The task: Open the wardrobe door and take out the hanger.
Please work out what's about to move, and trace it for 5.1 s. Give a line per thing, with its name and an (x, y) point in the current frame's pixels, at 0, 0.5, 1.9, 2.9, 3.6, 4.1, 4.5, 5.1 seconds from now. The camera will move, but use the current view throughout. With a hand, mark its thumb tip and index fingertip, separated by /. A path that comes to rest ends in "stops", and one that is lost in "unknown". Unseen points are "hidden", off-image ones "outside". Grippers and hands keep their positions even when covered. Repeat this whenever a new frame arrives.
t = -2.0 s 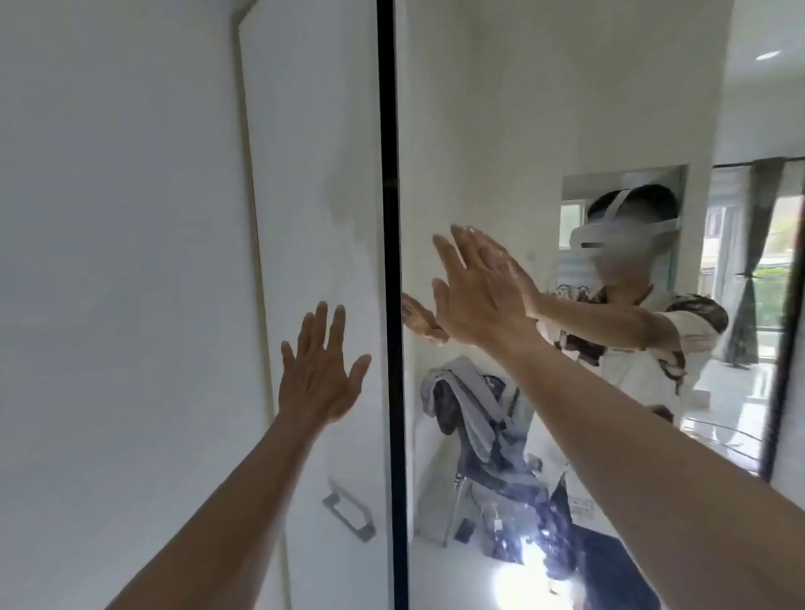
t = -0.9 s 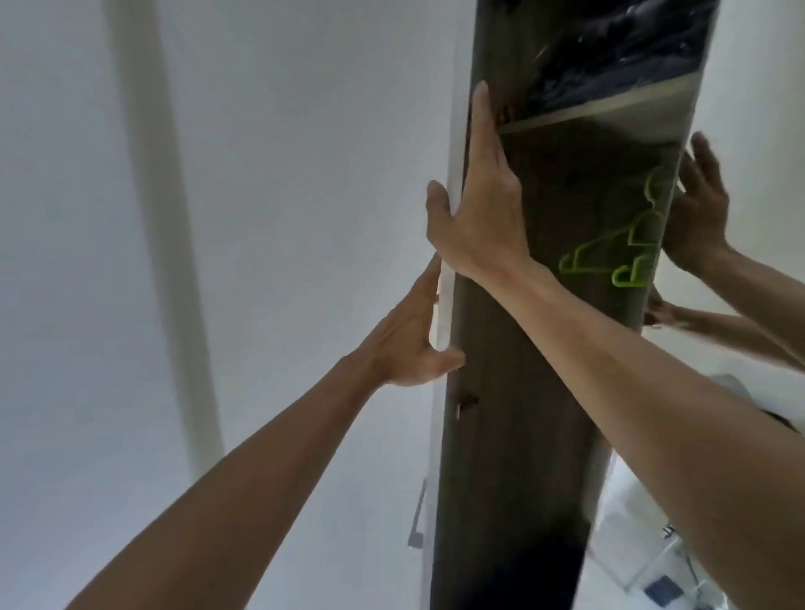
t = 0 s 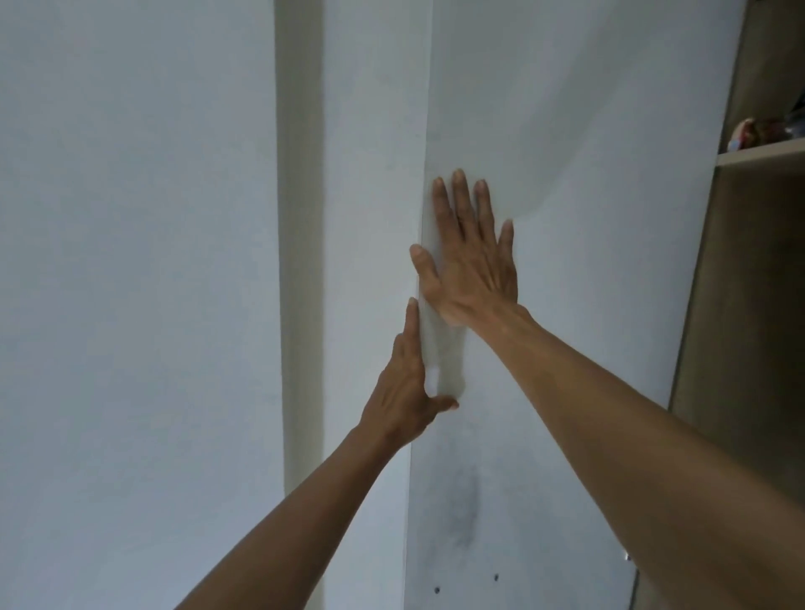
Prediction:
white wardrobe door: (556, 289) (554, 285) (666, 248) stops
left hand: (467, 397)/(411, 302) (462, 392)/(431, 294) outside unknown
right hand: (421, 245)/(448, 181) (448, 230)/(461, 181) outside unknown

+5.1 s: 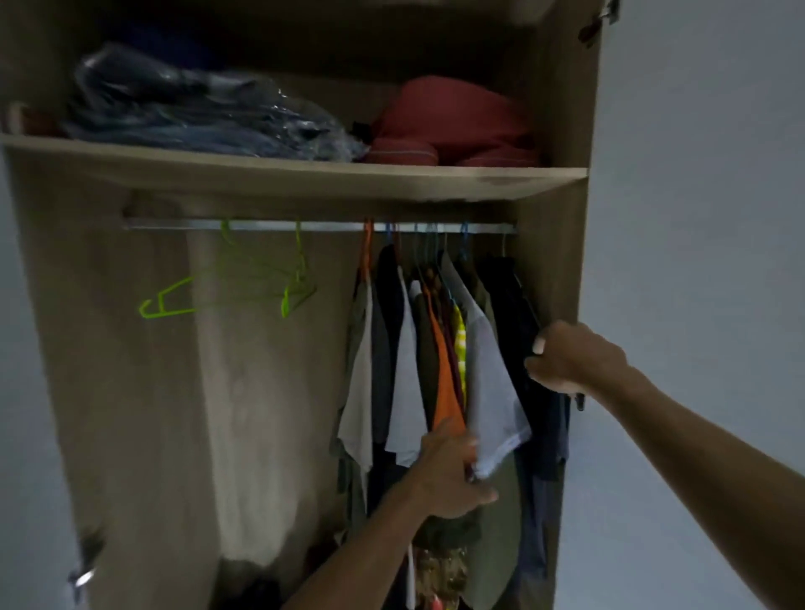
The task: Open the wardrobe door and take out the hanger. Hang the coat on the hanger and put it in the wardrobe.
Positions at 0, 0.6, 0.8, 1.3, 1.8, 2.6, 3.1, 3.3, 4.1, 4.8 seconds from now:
green plastic hanger: (299, 283) (302, 277) (291, 278) (300, 282) (312, 286) (342, 312) (280, 386) (150, 485) hidden hidden
left hand: (503, 490)/(483, 452) (278, 288)/(268, 309) (257, 257)/(248, 250) (277, 225)/(277, 219) (281, 223)/(274, 221) (288, 235)/(281, 223) (235, 342)/(208, 397) (83, 434)/(23, 555) unknown
right hand: (528, 362)/(542, 352) (319, 272)/(325, 271) (296, 272)/(304, 267) (287, 257)/(298, 254) (295, 246)/(304, 239) (321, 266)/(332, 275) (279, 345)/(293, 352) (176, 438)/(206, 441) unknown

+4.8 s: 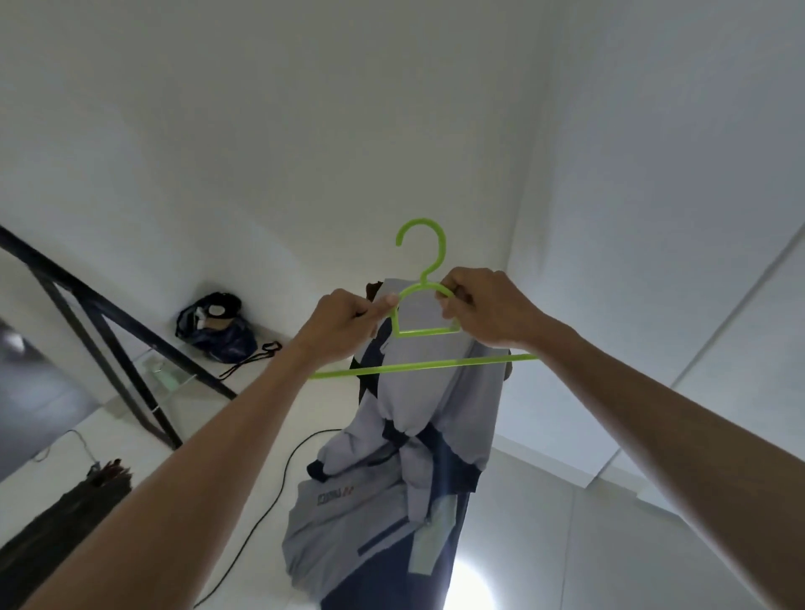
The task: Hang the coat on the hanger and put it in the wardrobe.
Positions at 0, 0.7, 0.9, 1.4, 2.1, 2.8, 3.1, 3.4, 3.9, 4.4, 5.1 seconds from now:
green plastic hanger: (424, 327) (460, 296) (464, 300) (453, 295) (399, 282) (383, 224) (387, 289) (293, 300) (291, 216) (281, 238) (204, 190)
grey and black jacket: (400, 447) (418, 359) (428, 365) (398, 304) (308, 377) (294, 358) (247, 361) (207, 359) (267, 353) (200, 359) (202, 360)
left hand: (395, 292)/(360, 335) (423, 268)/(409, 275) (443, 276)/(424, 283) (433, 227)/(419, 216) (327, 166)/(333, 173) (300, 283)/(300, 295) (302, 199)/(289, 220) (296, 188)/(276, 200) (285, 289)/(297, 277) (286, 138)/(244, 166) (250, 276)/(237, 260)
right hand: (447, 298)/(441, 306) (468, 268)/(471, 280) (471, 275)/(474, 286) (451, 258)/(492, 237) (402, 215)/(420, 251) (397, 124)/(406, 185) (373, 207)/(397, 170) (281, 222)/(307, 250) (293, 119)/(316, 162) (239, 137)/(308, 138) (199, 63)/(234, 118)

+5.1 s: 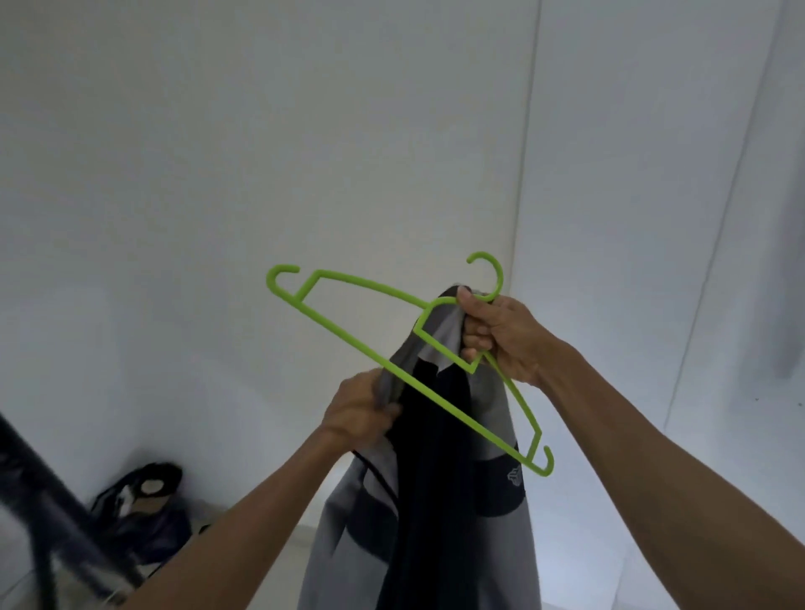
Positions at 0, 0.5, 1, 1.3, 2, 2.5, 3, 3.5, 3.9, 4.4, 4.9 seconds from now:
green plastic hanger: (438, 352) (493, 356) (465, 349) (435, 351) (434, 350) (408, 343) (384, 337) (369, 340) (382, 334) (384, 307) (406, 337)
grey and black jacket: (428, 478) (440, 458) (390, 459) (358, 456) (365, 453) (360, 456) (369, 456) (378, 450) (384, 444) (394, 427) (397, 439)
left hand: (399, 415)/(389, 402) (350, 312)/(348, 312) (402, 342)/(396, 340) (364, 286)/(352, 298) (395, 262)/(346, 308) (383, 273)/(321, 304) (359, 301)/(302, 327) (344, 307)/(296, 336) (362, 308)/(325, 335) (374, 268)/(342, 309) (394, 269)/(367, 315)
right hand: (457, 288)/(468, 313) (497, 304)/(521, 323) (457, 292)/(466, 317) (418, 295)/(426, 308) (447, 336)/(458, 329) (478, 323)/(469, 331) (493, 365)/(502, 352) (509, 348)/(512, 339) (469, 276)/(472, 297) (397, 372)/(411, 382) (418, 241)/(419, 241)

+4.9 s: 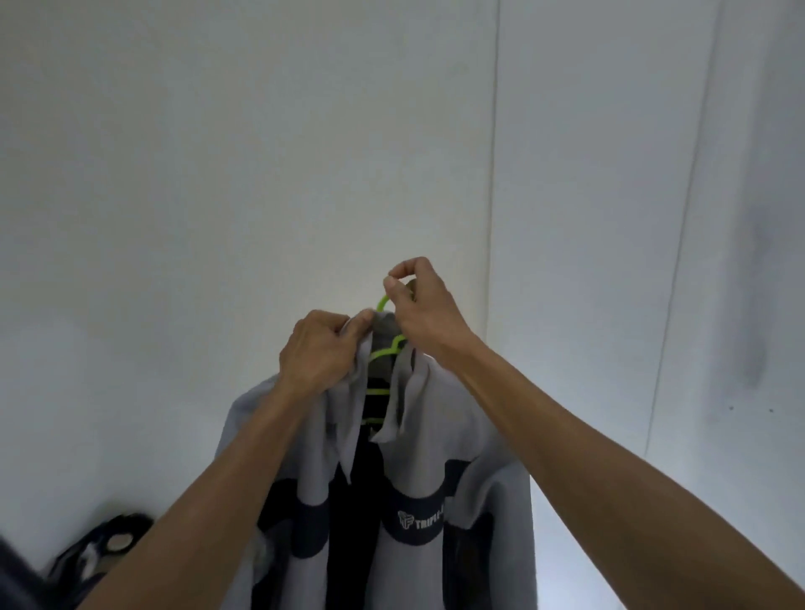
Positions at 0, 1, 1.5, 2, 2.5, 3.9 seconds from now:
green plastic hanger: (382, 375) (409, 383) (382, 383) (377, 382) (375, 388) (338, 347)
grey and black jacket: (377, 484) (384, 506) (373, 497) (382, 497) (378, 502) (339, 479)
left hand: (368, 306)/(342, 354) (269, 340)/(258, 365) (329, 352)/(323, 360) (340, 348)/(326, 357) (356, 323)/(339, 360) (300, 302)/(261, 346)
right hand: (390, 277)/(392, 277) (391, 270)/(393, 271) (366, 269)/(366, 271) (353, 272)/(352, 274) (361, 270)/(362, 274) (392, 338)/(409, 346)

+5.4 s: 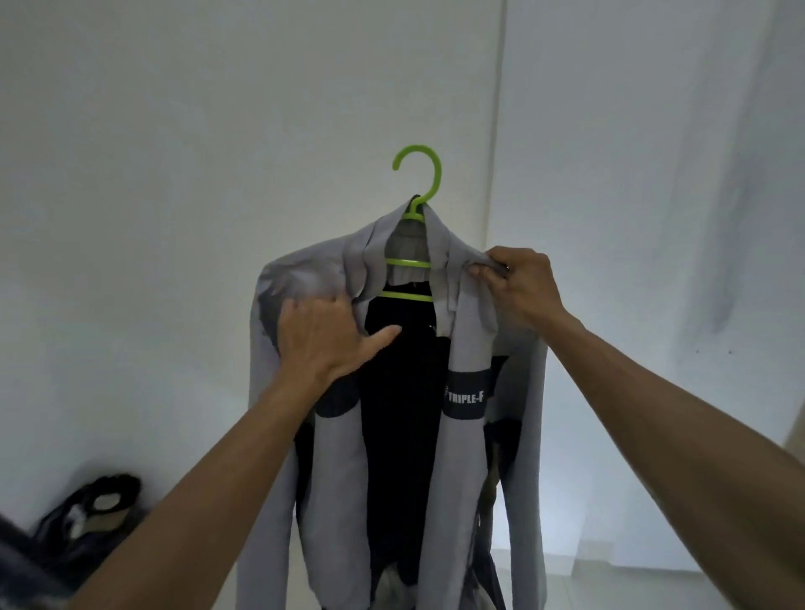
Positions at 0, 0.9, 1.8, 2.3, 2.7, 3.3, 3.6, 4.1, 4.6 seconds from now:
green plastic hanger: (409, 260) (408, 265) (578, 307) (801, 302) outside outside outside outside outside
grey and black jacket: (396, 421) (405, 408) (545, 423) (781, 407) outside outside outside outside outside
left hand: (390, 317)/(339, 322) (340, 251)/(331, 272) (528, 276)/(510, 302) (751, 273)/(719, 297) outside outside outside outside outside
right hand: (473, 265)/(482, 282) (473, 261)/(490, 277) (619, 296)/(629, 307) outside outside outside outside outside outside

